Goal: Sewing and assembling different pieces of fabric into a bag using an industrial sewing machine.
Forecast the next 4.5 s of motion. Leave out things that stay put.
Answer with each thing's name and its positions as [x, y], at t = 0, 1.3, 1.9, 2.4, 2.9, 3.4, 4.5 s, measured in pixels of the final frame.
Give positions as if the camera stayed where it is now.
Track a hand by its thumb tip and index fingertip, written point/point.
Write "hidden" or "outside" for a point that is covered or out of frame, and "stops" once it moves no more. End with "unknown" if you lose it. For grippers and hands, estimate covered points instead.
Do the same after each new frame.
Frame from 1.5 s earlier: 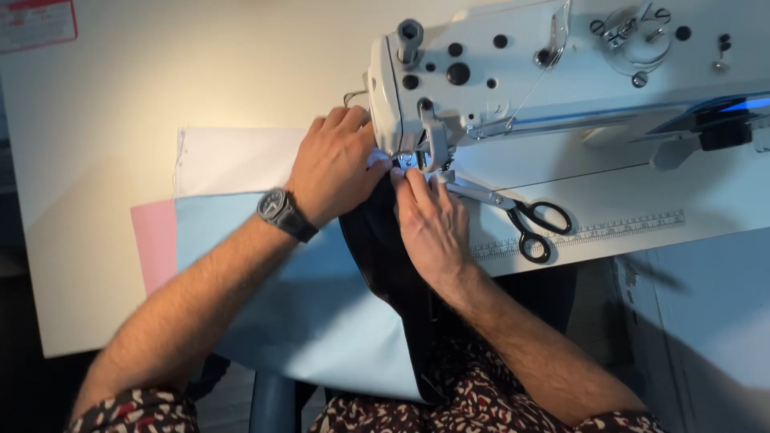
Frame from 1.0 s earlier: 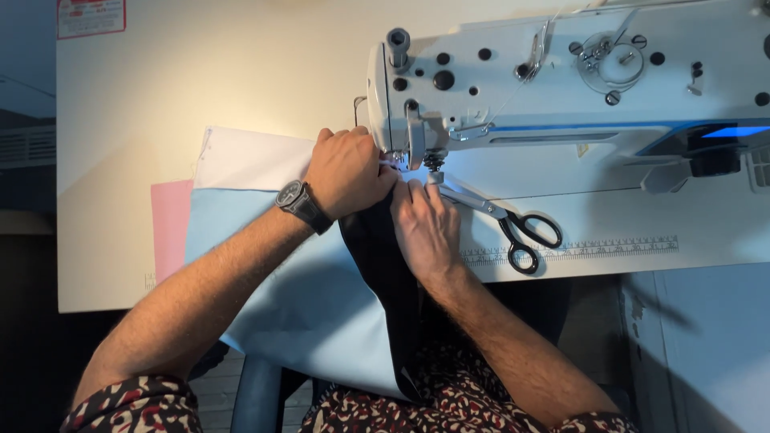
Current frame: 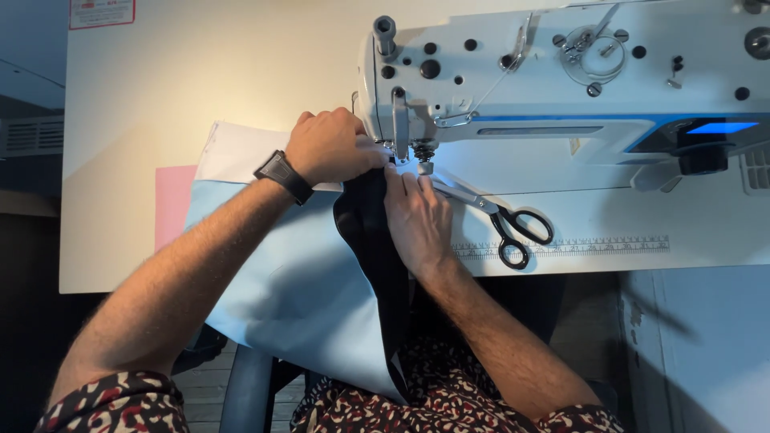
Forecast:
blue, white, black and pink fabric bag panels: [307, 259] [304, 274] [309, 264] [314, 256] [314, 251] [310, 247] [307, 245]
left hand: [381, 157]/[354, 158] [374, 177]/[364, 174] [388, 165]/[374, 163] [391, 158]/[399, 150] [391, 148]/[376, 104] [386, 150]/[370, 103] [394, 146]/[386, 107]
right hand: [398, 190]/[393, 165] [390, 210]/[387, 209] [396, 211]/[400, 197] [408, 207]/[405, 182] [407, 208]/[403, 181] [407, 209]/[401, 181] [396, 210]/[401, 182]

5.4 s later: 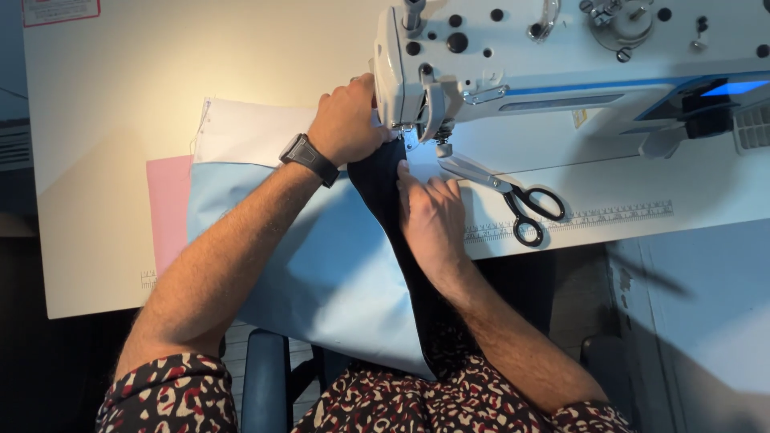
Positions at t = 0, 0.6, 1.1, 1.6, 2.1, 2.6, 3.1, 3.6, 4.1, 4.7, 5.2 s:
blue, white, black and pink fabric bag panels: [310, 235] [308, 242] [315, 248] [316, 248] [313, 256] [310, 258] [312, 259] [310, 260] [310, 257] stops
left hand: [389, 136]/[379, 97] [384, 138]/[371, 108] [393, 181]/[385, 158] [366, 223]/[407, 201] [369, 229]/[405, 203] [367, 232]/[404, 206] [369, 228]/[406, 201] [369, 224]/[408, 198] stops
right hand: [400, 193]/[403, 162] [414, 234]/[425, 237] [416, 246]/[420, 247] [419, 261]/[423, 246] [430, 300]/[424, 295] [429, 301]/[428, 300] [466, 293]/[461, 291] [617, 168]/[641, 156] [618, 170]/[645, 155] [635, 169]/[633, 181] [632, 179]/[655, 162]

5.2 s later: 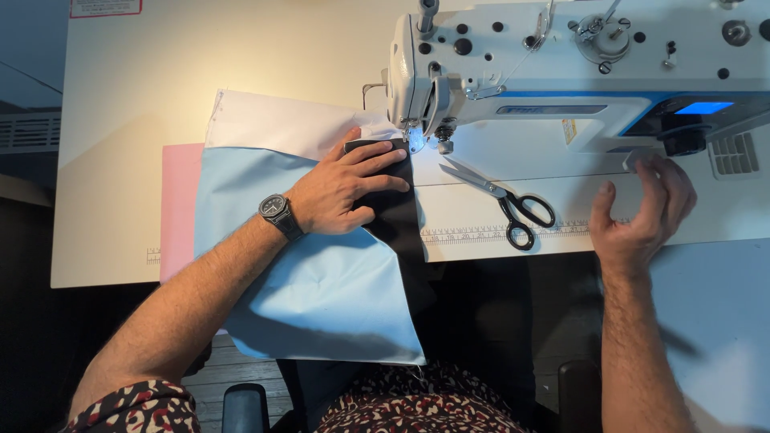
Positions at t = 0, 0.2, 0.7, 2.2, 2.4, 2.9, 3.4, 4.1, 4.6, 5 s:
left hand: [364, 205]/[403, 186] [362, 206]/[402, 186] [364, 202]/[404, 184] [363, 200]/[405, 181] [361, 203]/[404, 185] [365, 209]/[397, 202] [376, 244]/[398, 205] [361, 246]/[388, 205] [367, 242]/[397, 205] [368, 239]/[396, 205]
right hand: [611, 185]/[631, 170] [607, 186]/[634, 168] [615, 186]/[615, 187] [428, 287]/[424, 295] [416, 298]/[422, 312] [413, 304]/[418, 316] [417, 305]/[419, 313] [422, 304]/[427, 310] [422, 302]/[422, 308] [423, 303]/[421, 307]

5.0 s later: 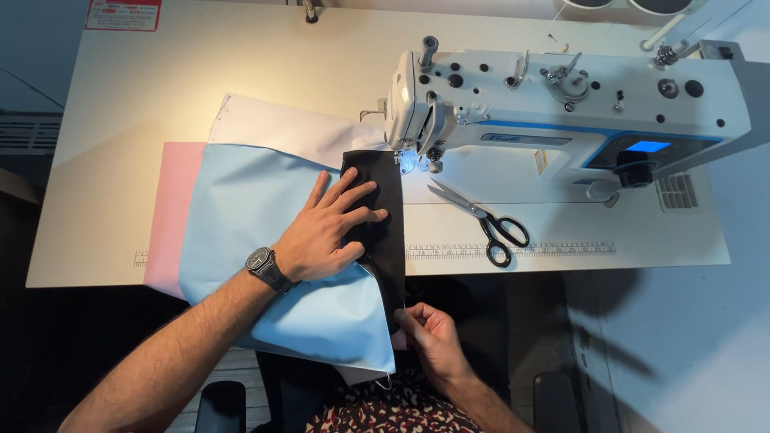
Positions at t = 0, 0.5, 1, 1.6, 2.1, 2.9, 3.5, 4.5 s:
blue, white, black and pink fabric bag panels: [291, 231] [293, 228] [294, 218] [295, 211] [291, 211] [291, 217] [290, 228] [293, 216]
left hand: [352, 246]/[381, 216] [353, 241]/[381, 212] [354, 231]/[380, 204] [353, 220]/[374, 215] [381, 190]/[380, 155] [380, 176]/[385, 147] [380, 183]/[383, 157] [380, 181]/[383, 147]
right hand: [401, 314]/[399, 318] [399, 309]/[397, 313] [401, 298]/[397, 302] [406, 291]/[400, 294] [400, 296]/[394, 298] [400, 312]/[394, 289] [404, 310]/[409, 308] [409, 303]/[398, 290]

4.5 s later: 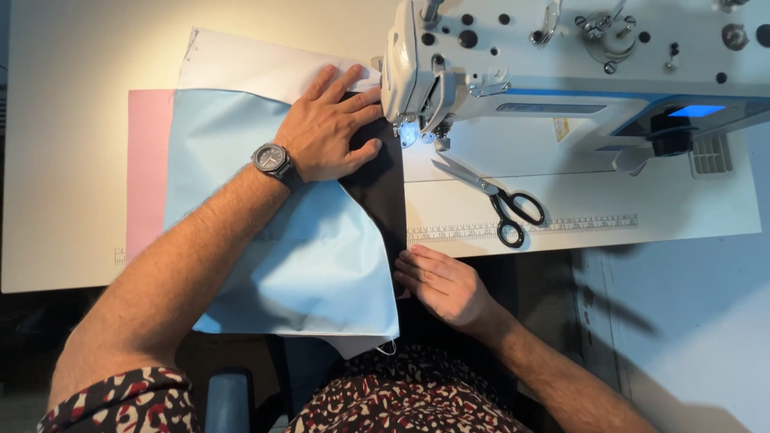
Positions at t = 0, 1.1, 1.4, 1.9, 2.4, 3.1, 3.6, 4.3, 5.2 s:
blue, white, black and pink fabric bag panels: [279, 190] [280, 170] [283, 159] [284, 147] [287, 123] [282, 104] [281, 92] [280, 85] [274, 137]
left hand: [378, 144]/[380, 103] [374, 120]/[381, 80] [376, 104]/[389, 63] [375, 83]/[388, 40] [381, 62]/[397, 19] [379, 41]/outside [377, 30]/outside [368, 20]/[371, 5] [349, 218]/[353, 213]
right hand: [412, 284]/[400, 270] [419, 275]/[402, 248] [419, 262]/[402, 233] [420, 246]/[403, 212] [418, 224]/[401, 189] [410, 206]/[396, 166] [411, 202]/[397, 151] [411, 200]/[413, 171] [415, 199]/[394, 170]

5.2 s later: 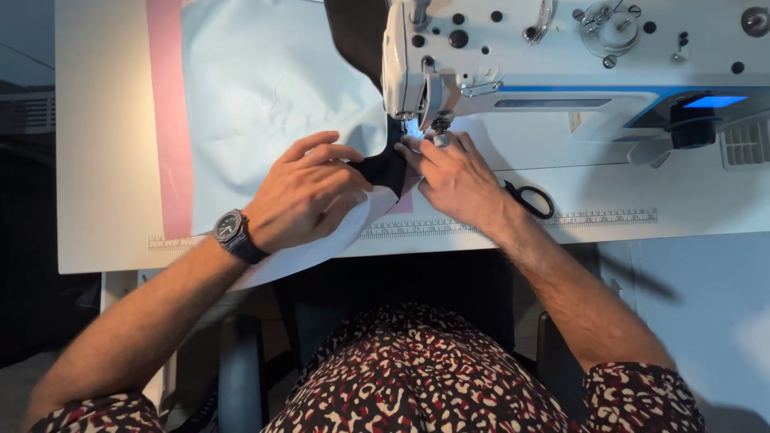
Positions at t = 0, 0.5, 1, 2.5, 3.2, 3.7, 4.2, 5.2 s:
blue, white, black and pink fabric bag panels: [283, 126] [272, 127] [273, 119] [261, 111] [266, 116] [266, 120] stops
black-handled scissors: [508, 190] [508, 190] [508, 190] [510, 178] [509, 167] stops
left hand: [358, 204]/[362, 199] [362, 212]/[375, 200] [375, 219]/[378, 203] [376, 222]/[384, 207] [376, 207]/[380, 193] [390, 220]/[387, 206] [382, 223]/[387, 211] [380, 220]/[385, 210]
right hand: [426, 182]/[403, 153] [420, 193]/[413, 169] [424, 225]/[409, 201] [452, 117]/[452, 118] [429, 215]/[423, 200] [425, 239]/[404, 212] [428, 237]/[407, 211] [434, 232]/[410, 206]

